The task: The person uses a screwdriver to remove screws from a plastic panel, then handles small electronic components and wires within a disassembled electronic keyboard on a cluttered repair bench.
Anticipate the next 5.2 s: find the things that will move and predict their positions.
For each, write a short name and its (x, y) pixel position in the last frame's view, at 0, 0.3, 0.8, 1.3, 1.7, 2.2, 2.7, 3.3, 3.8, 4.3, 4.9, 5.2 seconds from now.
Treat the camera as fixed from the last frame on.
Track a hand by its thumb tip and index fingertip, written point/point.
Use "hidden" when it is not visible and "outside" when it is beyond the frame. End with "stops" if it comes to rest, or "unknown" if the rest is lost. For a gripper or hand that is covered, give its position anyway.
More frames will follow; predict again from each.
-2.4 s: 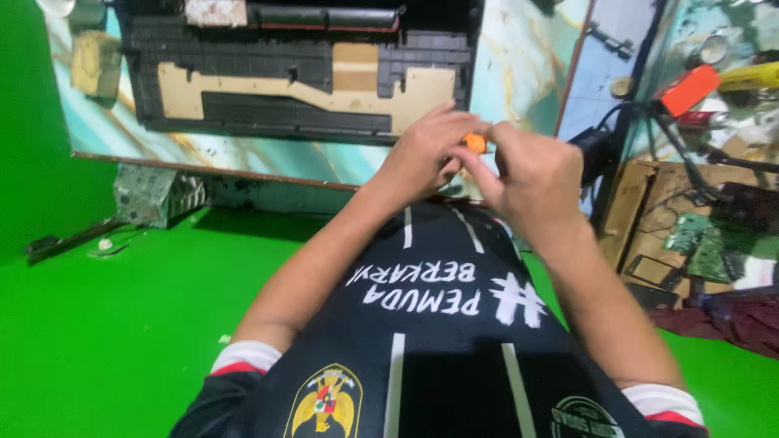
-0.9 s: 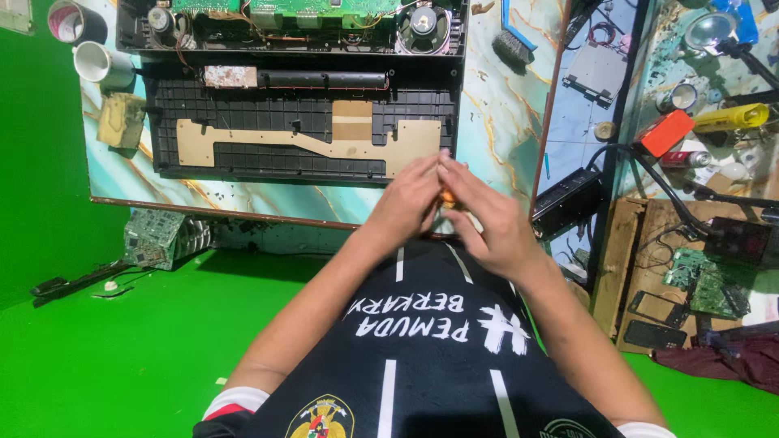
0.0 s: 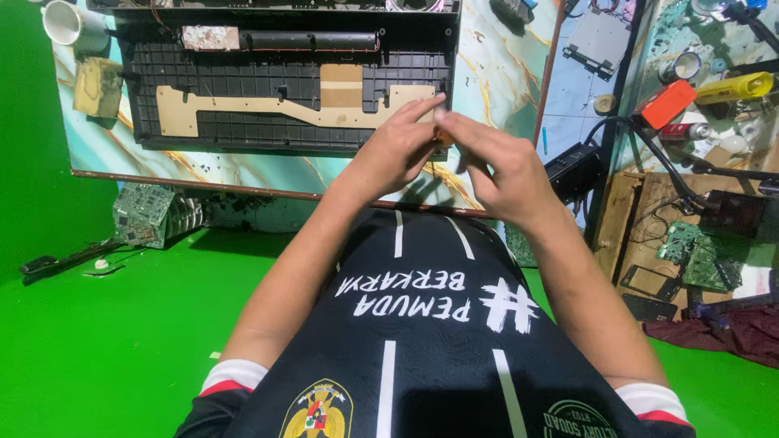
orange and black screwdriver: (442, 137) (431, 147) (437, 138) (429, 144) (440, 142) (433, 145) (389, 129) (349, 131) (264, 218) (211, 234) (208, 215) (202, 216)
left hand: (435, 147)/(444, 136) (436, 157)/(450, 130) (432, 146)/(436, 126) (433, 146)/(434, 127) (431, 152)/(435, 139) (428, 148)/(434, 131) (413, 140)/(418, 122) (330, 162)/(340, 150) (237, 213)/(242, 211) (183, 205)/(185, 203) (189, 187)/(194, 184) (189, 187)/(194, 185)
right hand: (470, 155)/(441, 116) (429, 159)/(436, 133) (430, 144)/(434, 125) (434, 147)/(426, 127) (433, 154)/(434, 129) (442, 154)/(430, 134) (429, 173)/(423, 154) (394, 178)/(396, 172) (279, 182)/(279, 174) (208, 187)/(208, 180) (226, 179)/(229, 170) (233, 183)/(231, 175)

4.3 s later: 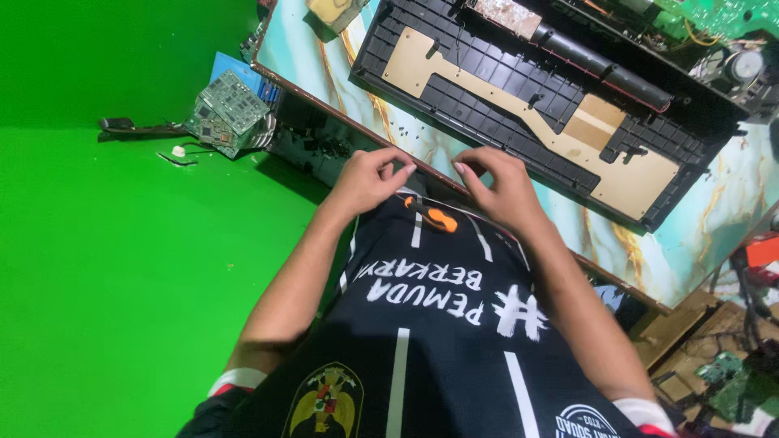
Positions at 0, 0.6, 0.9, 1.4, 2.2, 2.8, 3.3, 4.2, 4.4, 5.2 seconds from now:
orange and black screwdriver: (420, 208) (397, 178) (391, 177) (418, 178) (542, 236) (594, 241) (611, 249) (625, 222) (645, 214) (645, 213)
left hand: (410, 169)/(407, 166) (394, 144)/(396, 142) (394, 143)/(395, 143) (431, 149)/(434, 157) (559, 216)/(562, 222) (607, 231)/(607, 237) (605, 233)/(598, 243) (642, 208)/(668, 168) (657, 192)/(664, 172) (660, 193)/(666, 181)
right hand: (459, 169)/(458, 160) (425, 150)/(432, 143) (426, 156)/(428, 147) (443, 156)/(447, 153) (588, 236)/(592, 230) (643, 256)/(646, 243) (626, 246)/(624, 241) (677, 202)/(679, 198) (679, 201)/(680, 197) (667, 197)/(669, 199)

